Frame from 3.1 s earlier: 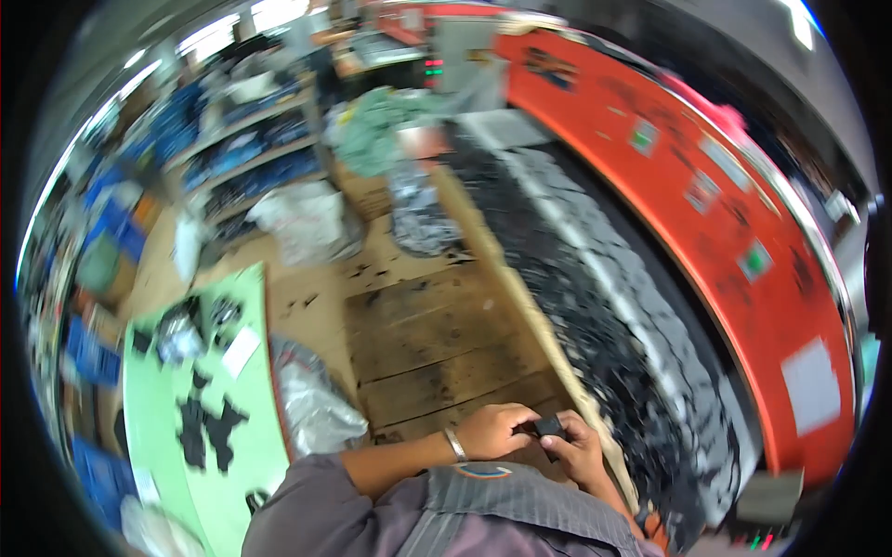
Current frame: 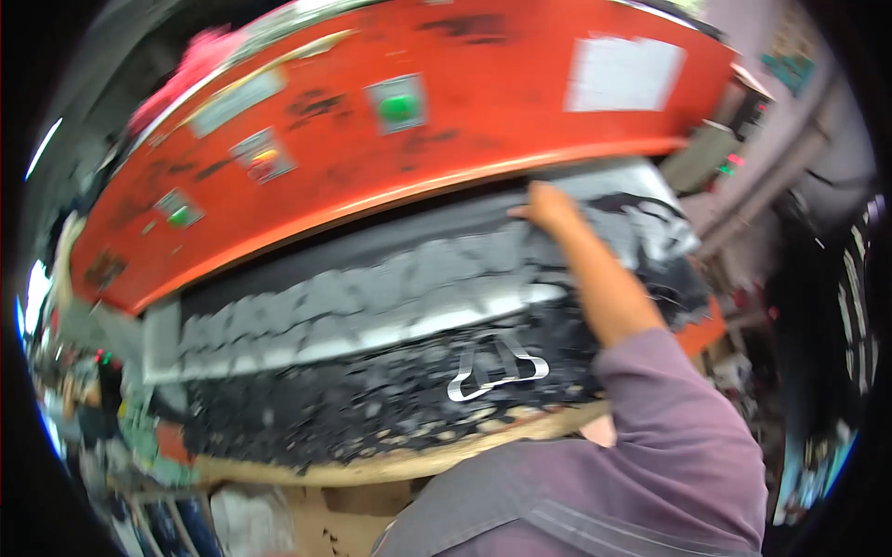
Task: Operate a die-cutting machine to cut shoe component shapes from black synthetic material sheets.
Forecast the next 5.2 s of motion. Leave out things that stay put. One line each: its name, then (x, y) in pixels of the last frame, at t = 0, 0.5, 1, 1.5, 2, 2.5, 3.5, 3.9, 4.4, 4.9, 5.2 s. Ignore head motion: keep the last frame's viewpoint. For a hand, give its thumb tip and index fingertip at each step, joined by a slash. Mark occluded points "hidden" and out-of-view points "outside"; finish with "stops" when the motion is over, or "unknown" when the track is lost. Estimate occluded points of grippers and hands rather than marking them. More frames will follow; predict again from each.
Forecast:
large metal cutting die: (495, 368) (495, 368) (495, 368) (495, 368) (495, 368) (507, 385) (394, 371) (201, 326) (219, 329) (238, 319) (238, 319)
black synthetic sheet: (390, 251) (364, 259) (391, 263) (415, 265) (406, 268) (375, 285) stops
sliding press table with white cutting board: (411, 355) (411, 355) (411, 355) (411, 355) (411, 355) (411, 355) (411, 355) (411, 355) (411, 355) (411, 355) (355, 354)
right hand: (511, 214)/(537, 200) (569, 220)/(589, 219) (592, 236)/(610, 242) (627, 262)/(647, 258) (561, 306)/(564, 299) (546, 400)/(523, 367) (456, 367)/(465, 321) (221, 323)/(208, 303) (250, 342)/(231, 324) (270, 337)/(267, 305) (267, 337)/(265, 305)

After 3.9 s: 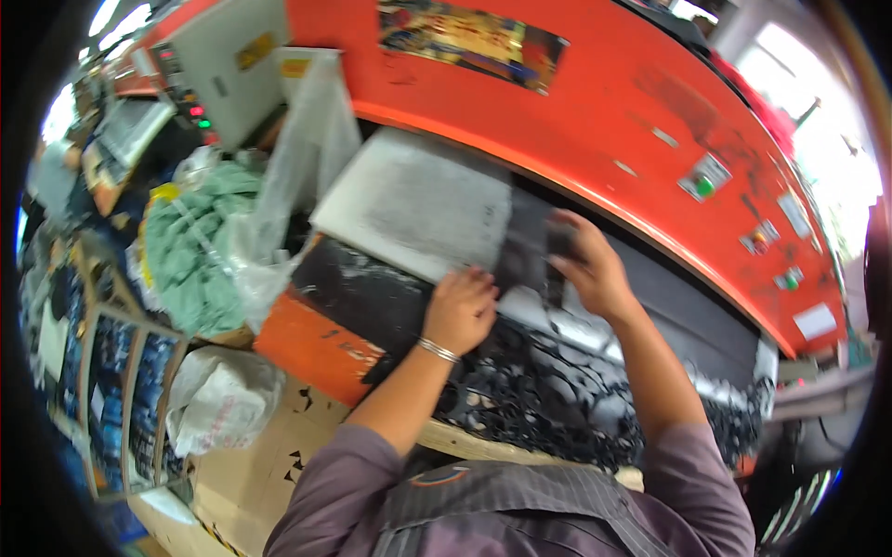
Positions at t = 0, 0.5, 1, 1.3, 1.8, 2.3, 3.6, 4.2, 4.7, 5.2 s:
large metal cutting die: (560, 258) (524, 257) (542, 259) (539, 258) (532, 270) hidden (590, 261) (589, 286) (592, 290) hidden
sliding press table with white cutting board: (537, 334) (537, 334) (537, 334) (536, 343) (553, 355) stops
left hand: (490, 306)/(493, 291) (490, 302)/(484, 260) (490, 295)/(482, 246) (487, 293)/(481, 243) (591, 302)/(591, 284) (667, 365)/(643, 368) (541, 298)/(540, 262) (540, 287)/(541, 244) (571, 274)/(571, 248) (664, 345)/(638, 348)
right hand: (555, 262)/(556, 223) (533, 293)/(520, 254) (551, 299)/(568, 264) (547, 297)/(566, 262) (736, 327)/(752, 315) (800, 372)/(804, 368) (620, 258)/(626, 235) (579, 322)/(605, 295) (710, 309)/(737, 296) (798, 367)/(809, 367)

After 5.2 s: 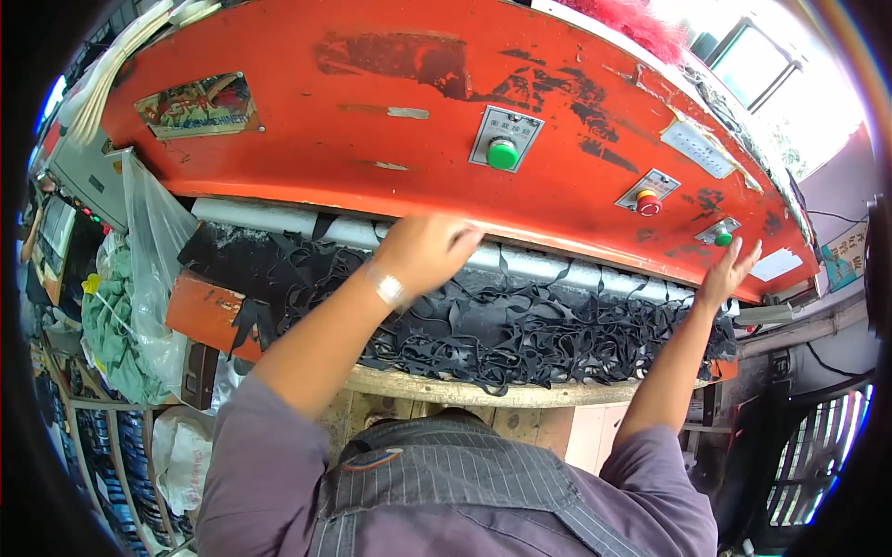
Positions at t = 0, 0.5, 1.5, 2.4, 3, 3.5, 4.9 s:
large metal cutting die: hidden hidden (497, 215) (483, 215) hidden hidden (532, 238)
sliding press table with white cutting board: (474, 306) (457, 303) (473, 304) (473, 304) (473, 304) (478, 310) (504, 300)
left hand: (481, 232)/(459, 244) (388, 360)/(379, 362) (451, 240)/(453, 206) (440, 218)/(445, 187) (478, 313)/(461, 320) (473, 384)/(466, 377) (495, 252)/(486, 212)
right hand: (739, 240)/(759, 240) (426, 204)/(408, 189) (515, 236)/(533, 211) (543, 230)/(573, 198) (572, 339)/(575, 301) (495, 406)/(493, 383) (534, 271)/(555, 241)

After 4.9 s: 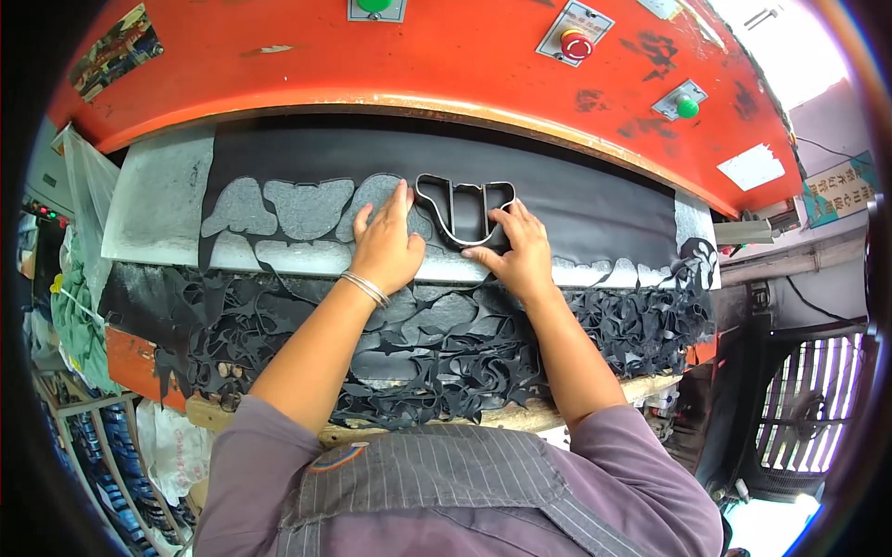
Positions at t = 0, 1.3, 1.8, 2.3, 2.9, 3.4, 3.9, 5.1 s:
large metal cutting die: (464, 210) hidden (461, 221) (473, 216) (530, 207) (528, 211) (570, 235) (503, 225)
sliding press table with white cutting board: (432, 290) (432, 290) (431, 286) (450, 287) (450, 287) (473, 280) (518, 308) (425, 286)
left hand: (412, 239)/(396, 184) (431, 354)/(413, 362) (447, 408)/(429, 407) (425, 295)/(427, 253) (474, 259)/(472, 202) (470, 262)/(468, 207) (376, 112)/(377, 123) (485, 418)/(483, 398)
right hand: (468, 256)/(494, 214) (521, 375)/(525, 329) (481, 417)/(479, 395) (463, 200)/(446, 192) (548, 247)/(563, 206) (548, 255)/(559, 216) (714, 166)/(749, 156) (512, 224)/(501, 217)

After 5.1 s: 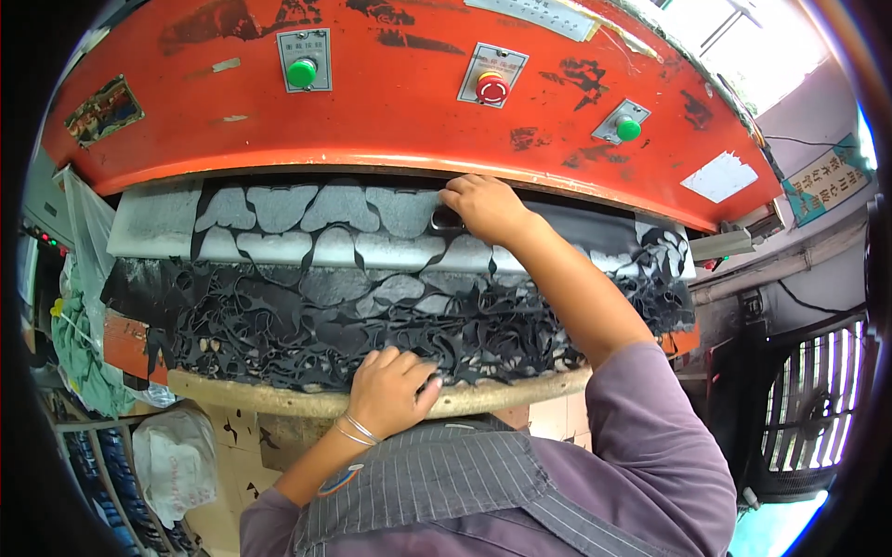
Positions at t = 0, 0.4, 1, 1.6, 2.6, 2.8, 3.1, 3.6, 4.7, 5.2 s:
large metal cutting die: (450, 216) (495, 197) (505, 217) (516, 224) hidden hidden hidden (501, 209) (550, 225) (554, 227)
sliding press table with white cutting board: (397, 285) (425, 292) (425, 292) (446, 289) (528, 309) (528, 309) (494, 306) (474, 295) (507, 289) (500, 282)
left hand: (436, 386)/(433, 366) (452, 291)/(442, 263) (475, 252)/(456, 206) (471, 246)/(454, 204) (264, 74)/(255, 104) (439, 261)/(426, 263) (512, 354)/(501, 349) (528, 383)/(502, 383) (520, 263)/(510, 218) (521, 263)/(513, 224)
right hand: (455, 212)/(446, 207) (523, 187)/(525, 185) (521, 256)/(534, 226) (529, 259)/(553, 212) (614, 142)/(614, 148) (555, 311)/(558, 286) (518, 367)/(524, 343) (520, 243)/(504, 234) (574, 254)/(578, 221) (574, 257)/(579, 224)

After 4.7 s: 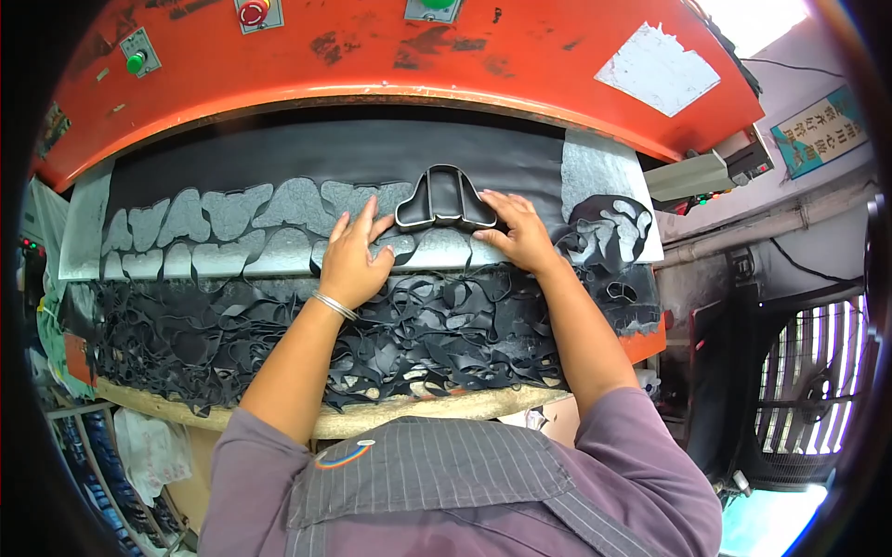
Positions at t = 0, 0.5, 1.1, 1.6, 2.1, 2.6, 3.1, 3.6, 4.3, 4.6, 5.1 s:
large metal cutting die: (446, 201) (448, 203) hidden hidden (450, 157) (479, 173) (493, 187) (495, 191) (495, 185) (495, 182) (495, 176)
sliding press table with white cutting board: (369, 285) (353, 277) (304, 295) (343, 277) (413, 249) (413, 249) (413, 249) (394, 257) (331, 318) (350, 313) (407, 258)
left hand: (387, 252)/(374, 196) (389, 253)/(377, 203) (94, 125)/(102, 141) (376, 365)/(376, 353) (462, 332)/(456, 307) (440, 214)/(426, 182) (449, 208)/(436, 163) (457, 218)/(442, 170) (92, 178)/(79, 163) (318, 347)/(318, 339) (371, 378)/(365, 372)
right hand: (477, 238)/(482, 193) (477, 242)/(484, 197) (433, 92)/(470, 74) (400, 378)/(396, 351) (387, 191)/(388, 186) (517, 159)/(519, 159) (501, 231)/(519, 186) (506, 230)/(522, 194) (396, 116)/(441, 102) (401, 398)/(406, 358) (418, 393)/(414, 365)

